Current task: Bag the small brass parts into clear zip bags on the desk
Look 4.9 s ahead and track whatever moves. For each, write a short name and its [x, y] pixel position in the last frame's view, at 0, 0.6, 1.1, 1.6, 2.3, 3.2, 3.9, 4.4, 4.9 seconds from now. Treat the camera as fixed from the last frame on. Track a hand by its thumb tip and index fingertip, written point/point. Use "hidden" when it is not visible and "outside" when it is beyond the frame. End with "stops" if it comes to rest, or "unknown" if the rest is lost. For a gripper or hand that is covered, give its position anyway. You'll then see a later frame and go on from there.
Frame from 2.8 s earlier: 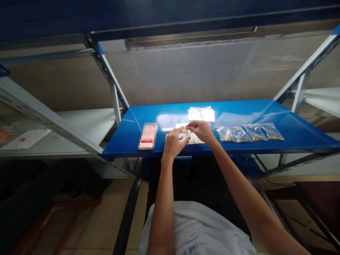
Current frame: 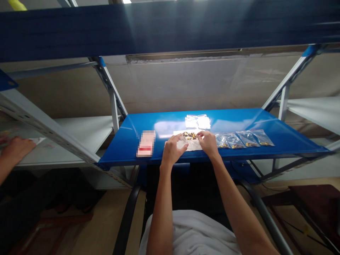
small clear zip bag: [181, 144] [181, 143] [181, 144] [182, 144] [181, 144] [182, 144] [186, 145] [186, 146] [188, 143]
left hand: [187, 143]/[183, 133] [187, 143]/[184, 134] [187, 143]/[184, 134] [188, 144]/[185, 134] [186, 143]/[184, 134] [188, 143]/[184, 134] [183, 137]/[182, 137] [182, 135]/[181, 134] [185, 138]/[184, 133]
right hand: [197, 134]/[196, 135] [194, 135]/[193, 136] [194, 133]/[193, 134] [187, 137]/[188, 138] [189, 137]/[188, 137] [185, 138]/[184, 140] [191, 137]/[192, 135] [190, 136]/[193, 134] [192, 135]/[194, 132]

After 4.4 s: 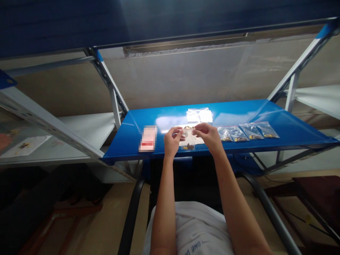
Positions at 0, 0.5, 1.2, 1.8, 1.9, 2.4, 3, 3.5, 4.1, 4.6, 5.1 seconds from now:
small clear zip bag: [188, 140] [190, 138] [191, 137] [189, 136] [190, 136] [192, 138] [191, 139] [193, 139] [193, 141] [195, 140] [207, 131]
left hand: [184, 130]/[183, 129] [187, 132]/[186, 128] [186, 131]/[183, 128] [183, 129]/[184, 131] [183, 129]/[184, 130] [188, 131]/[187, 131] [190, 133]/[189, 129] [192, 131]/[191, 131] [191, 130]/[191, 131] [192, 129]/[192, 129] [203, 130]/[200, 126]
right hand: [192, 130]/[194, 129] [194, 130]/[196, 126] [195, 127]/[195, 129] [192, 131]/[193, 132] [192, 130]/[193, 132] [192, 131]/[191, 133] [189, 133]/[189, 134] [192, 132]/[191, 134] [193, 131]/[191, 133] [197, 133]/[193, 130] [208, 131]/[207, 128]

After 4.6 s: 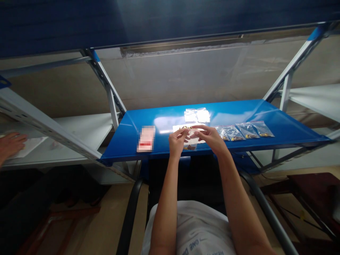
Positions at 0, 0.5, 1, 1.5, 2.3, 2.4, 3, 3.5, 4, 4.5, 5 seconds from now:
small clear zip bag: [191, 140] [202, 131] [220, 114] [219, 118] [215, 121] stops
small clear zip bag: hidden hidden hidden hidden hidden hidden [202, 114] [203, 109] [190, 135] [184, 136] [185, 138]
left hand: [189, 129]/[190, 129] [200, 130]/[197, 126] [212, 117]/[212, 110] [212, 120]/[216, 118] [202, 119]/[201, 115] [204, 120]/[202, 117] [200, 118]/[202, 120] [198, 113]/[195, 109] [185, 137]/[187, 134] [190, 138]/[186, 126] [191, 140]/[185, 131]
right hand: [194, 133]/[191, 130] [204, 131]/[204, 128] [217, 117]/[220, 115] [218, 121]/[217, 114] [207, 112]/[208, 109] [206, 112]/[207, 109] [203, 114]/[202, 112] [204, 107]/[207, 108] [195, 129]/[195, 129] [189, 131]/[190, 134] [184, 133]/[186, 138]

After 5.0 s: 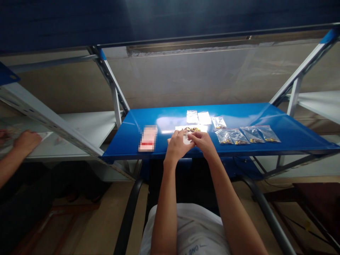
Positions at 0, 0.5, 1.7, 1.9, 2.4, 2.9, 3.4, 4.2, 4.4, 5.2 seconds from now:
small clear zip bag: [188, 139] [180, 139] [182, 140] [183, 140] [182, 140] [182, 140] [184, 140] [182, 140] stops
left hand: [194, 141]/[188, 132] [185, 140]/[179, 135] [187, 142]/[184, 135] [189, 142]/[186, 134] [188, 141]/[184, 133] [188, 141]/[184, 134] [190, 142]/[187, 134] [188, 141]/[185, 134] [189, 141]/[185, 134] [186, 139]/[182, 132]
right hand: [187, 134]/[188, 139] [192, 134]/[190, 135] [187, 136]/[186, 136] [186, 136]/[185, 135] [194, 131]/[192, 132] [193, 132]/[192, 133] [187, 137]/[185, 138] [198, 132]/[197, 133] [195, 132]/[193, 133] [190, 129]/[186, 130]

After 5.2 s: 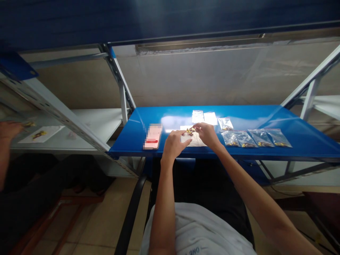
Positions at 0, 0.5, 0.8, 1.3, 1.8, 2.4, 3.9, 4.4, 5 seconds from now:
left hand: [191, 139]/[187, 132] [188, 139]/[185, 132] [188, 140]/[185, 132] [189, 140]/[188, 134] [187, 139]/[185, 132] [187, 140]/[185, 133] [188, 139]/[185, 131] [189, 138]/[185, 130] [183, 133]/[183, 131]
right hand: [196, 129]/[192, 130] [193, 134]/[192, 134] [194, 134]/[193, 134] [189, 134]/[186, 136] [188, 131]/[186, 131] [187, 131]/[186, 131] [189, 130]/[190, 131] [186, 133]/[186, 134] [190, 132]/[191, 135]

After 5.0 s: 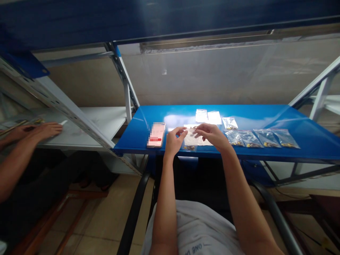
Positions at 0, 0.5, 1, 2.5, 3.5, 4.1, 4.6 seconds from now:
small clear zip bag: [191, 140] [193, 139] [195, 138] [197, 140] [202, 139] [222, 130] [247, 117]
left hand: [187, 131]/[187, 129] [188, 130]/[189, 131] [189, 130]/[190, 132] [195, 131]/[195, 133] [202, 132]/[201, 133] [222, 131]/[220, 129] [243, 122]/[245, 121]
right hand: [194, 131]/[195, 133] [198, 132]/[199, 134] [199, 131]/[199, 133] [197, 132]/[198, 134] [206, 132]/[204, 135] [227, 133]/[226, 131] [251, 122]/[251, 121]

